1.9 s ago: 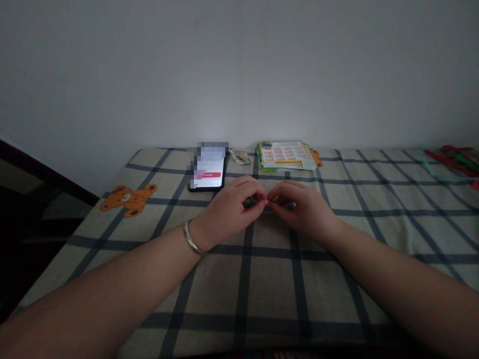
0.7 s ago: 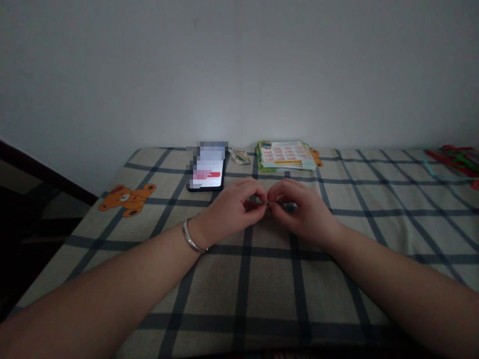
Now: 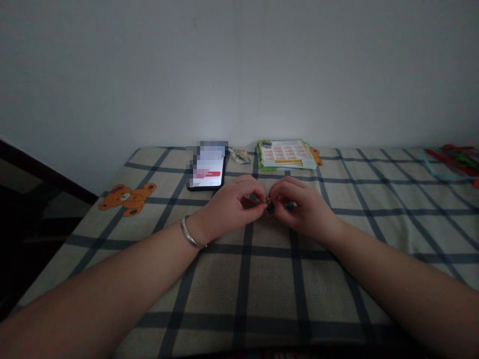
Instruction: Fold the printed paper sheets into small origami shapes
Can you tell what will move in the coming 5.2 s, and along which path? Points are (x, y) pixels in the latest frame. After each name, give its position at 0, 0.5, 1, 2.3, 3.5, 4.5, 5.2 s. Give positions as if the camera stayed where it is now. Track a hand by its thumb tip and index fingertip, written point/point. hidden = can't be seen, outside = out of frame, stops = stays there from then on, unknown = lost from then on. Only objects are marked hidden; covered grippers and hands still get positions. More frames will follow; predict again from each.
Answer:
right hand: (276, 206)/(272, 207) (278, 195)/(276, 195) (279, 186)/(280, 188) (278, 201)/(273, 197) (274, 204)/(272, 206) (278, 206)/(282, 208) (276, 201)/(280, 202)

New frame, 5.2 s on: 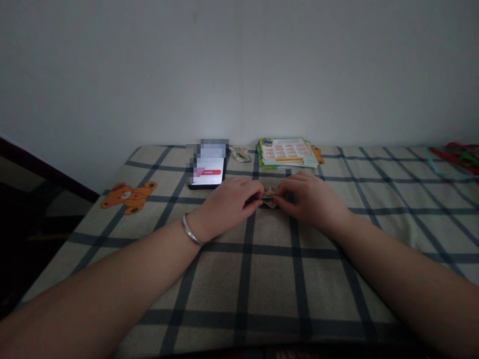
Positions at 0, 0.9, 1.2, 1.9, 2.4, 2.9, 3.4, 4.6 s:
right hand: (277, 199)/(280, 200) (273, 196)/(271, 198) (280, 194)/(276, 196) (268, 200)/(265, 200) (267, 199)/(265, 202) (272, 195)/(274, 198) (272, 197)/(272, 203) (268, 198)/(277, 200)

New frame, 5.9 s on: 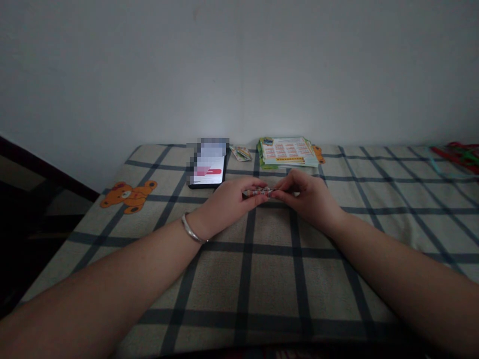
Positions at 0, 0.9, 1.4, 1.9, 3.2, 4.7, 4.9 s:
left hand: (266, 198)/(267, 190) (264, 200)/(263, 197) (265, 199)/(261, 199) (257, 192)/(257, 191) (254, 192)/(257, 191) (258, 200)/(261, 205) (260, 201)/(262, 205)
right hand: (272, 194)/(280, 195) (270, 201)/(272, 199) (270, 199)/(272, 201) (278, 193)/(269, 192) (278, 192)/(271, 192) (274, 203)/(268, 205) (275, 201)/(268, 203)

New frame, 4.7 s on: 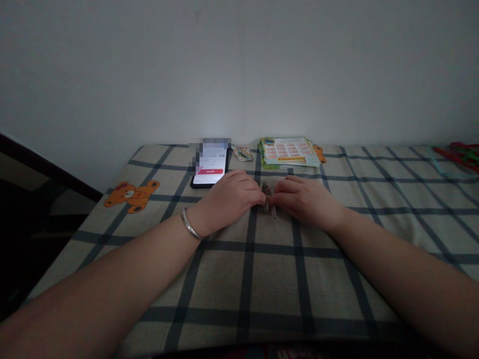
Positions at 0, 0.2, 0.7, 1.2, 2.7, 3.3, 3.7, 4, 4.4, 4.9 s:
small folded paper origami: (268, 197) (268, 198) (270, 196) (263, 192) (269, 186) (274, 179) (276, 150) (261, 145) (245, 149) (247, 148)
left hand: (260, 200)/(263, 205) (261, 200)/(263, 204) (263, 198)/(261, 199) (263, 202)/(265, 180) (256, 191)/(254, 190) (256, 194)/(253, 192) (259, 207)/(258, 203) stops
right hand: (275, 203)/(269, 204) (277, 200)/(270, 203) (280, 196)/(271, 196) (276, 200)/(273, 199) (282, 189)/(280, 185) (286, 188)/(283, 187) (288, 162)/(288, 162) (270, 151)/(271, 153) (258, 155)/(259, 154) (282, 161)/(281, 150)

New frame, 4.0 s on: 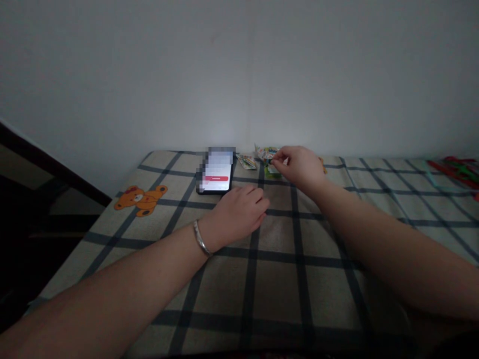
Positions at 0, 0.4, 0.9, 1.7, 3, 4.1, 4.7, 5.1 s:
small folded paper origami: (266, 156) (251, 158) stops
printed calendar paper sheet: (294, 162) (294, 162) (294, 161) (293, 161) (294, 161) (282, 197) (279, 199) (280, 210)
left hand: (262, 214)/(261, 212) (261, 214)/(261, 211) (261, 214)/(262, 211) (261, 213)/(262, 211) (262, 213)/(263, 210) (264, 212)/(266, 210) (270, 220)/(270, 217) (272, 217)/(274, 212)
right hand: (275, 161)/(276, 163) (263, 165)/(263, 163) (286, 171)/(285, 161) (284, 170)/(284, 164) (296, 163)/(295, 162) (304, 216)/(294, 218) (295, 223)/(290, 223) (298, 229)/(295, 233)

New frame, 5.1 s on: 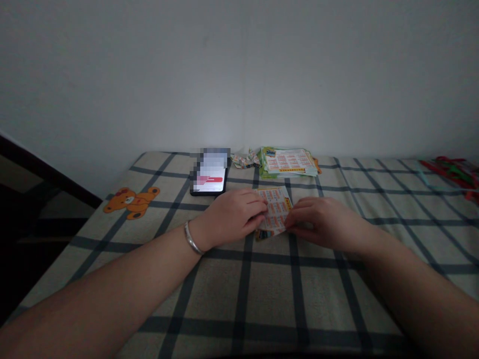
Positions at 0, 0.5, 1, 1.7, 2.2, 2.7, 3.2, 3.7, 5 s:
left hand: (265, 218)/(267, 213) (262, 216)/(267, 193) (260, 214)/(272, 191) (264, 206)/(271, 192) (262, 208)/(270, 193) (259, 196)/(266, 190) (264, 201)/(268, 192) (264, 199)/(269, 189) (265, 203)/(266, 194)
right hand: (292, 230)/(289, 233) (293, 234)/(287, 238) (289, 231)/(284, 234) (284, 211)/(283, 212) (288, 202)/(289, 202) (287, 201)/(288, 188) (286, 199)/(292, 199) (288, 199)/(288, 191) (289, 197)/(291, 194)

